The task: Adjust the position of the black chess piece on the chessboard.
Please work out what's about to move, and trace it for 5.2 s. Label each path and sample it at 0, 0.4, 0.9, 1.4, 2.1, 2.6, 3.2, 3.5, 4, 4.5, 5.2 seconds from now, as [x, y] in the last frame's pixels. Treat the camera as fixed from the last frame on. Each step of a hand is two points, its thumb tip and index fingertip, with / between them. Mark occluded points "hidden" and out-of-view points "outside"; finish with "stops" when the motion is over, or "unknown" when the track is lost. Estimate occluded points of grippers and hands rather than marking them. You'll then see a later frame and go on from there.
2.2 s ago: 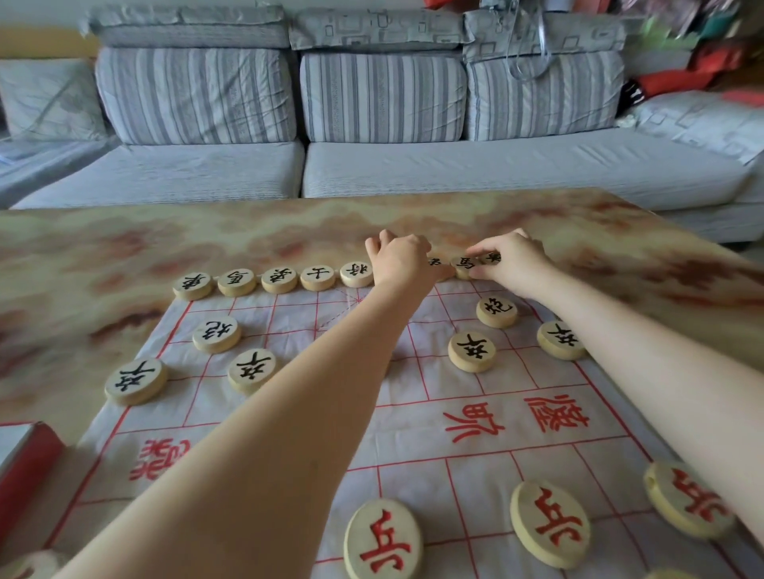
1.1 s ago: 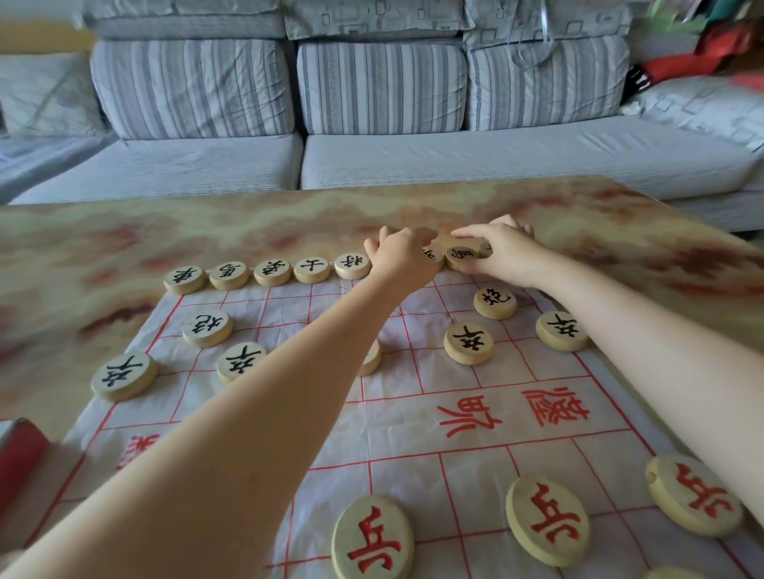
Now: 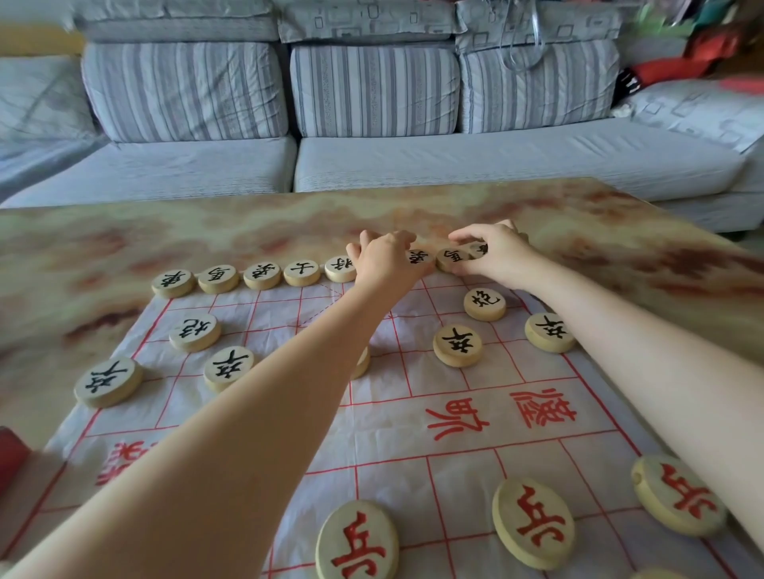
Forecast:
left hand: [436, 254]/[414, 233] [435, 257]/[410, 234] [436, 258]/[407, 240] [441, 254]/[415, 233] [434, 268]/[453, 253] [437, 270]/[454, 255] [436, 271]/[453, 251] [436, 272]/[453, 253] [436, 262]/[449, 248] [401, 268]/[423, 257] [417, 316]/[434, 310]
right hand: [443, 264]/[447, 234] [445, 263]/[445, 235] [450, 264]/[448, 238] [479, 249]/[474, 222] [470, 257]/[480, 244] [474, 264]/[482, 248] [480, 262]/[487, 249] [480, 263]/[488, 250] [475, 253]/[479, 234] [453, 268]/[447, 251] [450, 298]/[486, 284]

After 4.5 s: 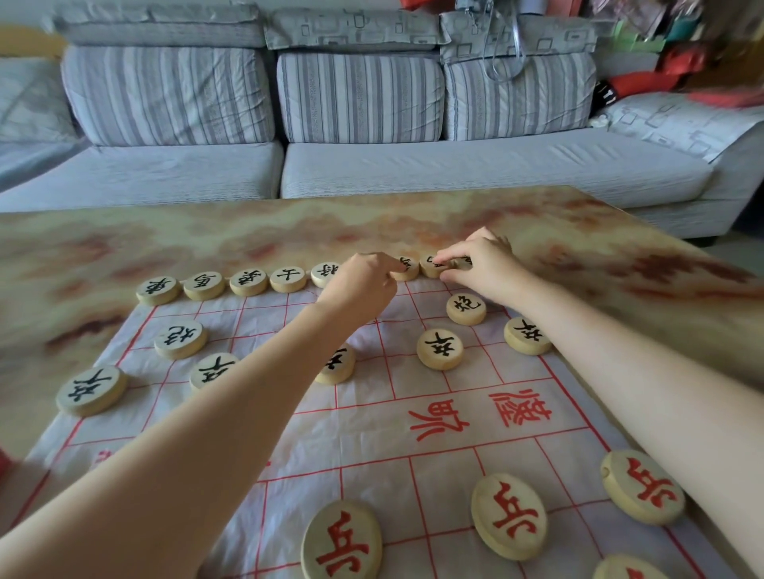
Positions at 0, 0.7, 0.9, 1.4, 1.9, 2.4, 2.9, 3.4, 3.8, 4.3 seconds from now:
left hand: [386, 274]/[408, 263] [401, 321]/[418, 315] [397, 334]/[409, 325] [403, 346]/[406, 324] stops
right hand: [437, 274]/[431, 257] [433, 303]/[468, 289] [432, 307]/[474, 304] [446, 307]/[461, 283] [446, 314]/[459, 282] [460, 320]/[457, 286] [448, 316]/[455, 290] [449, 316]/[455, 288] [448, 318]/[459, 292] [446, 320]/[460, 295]

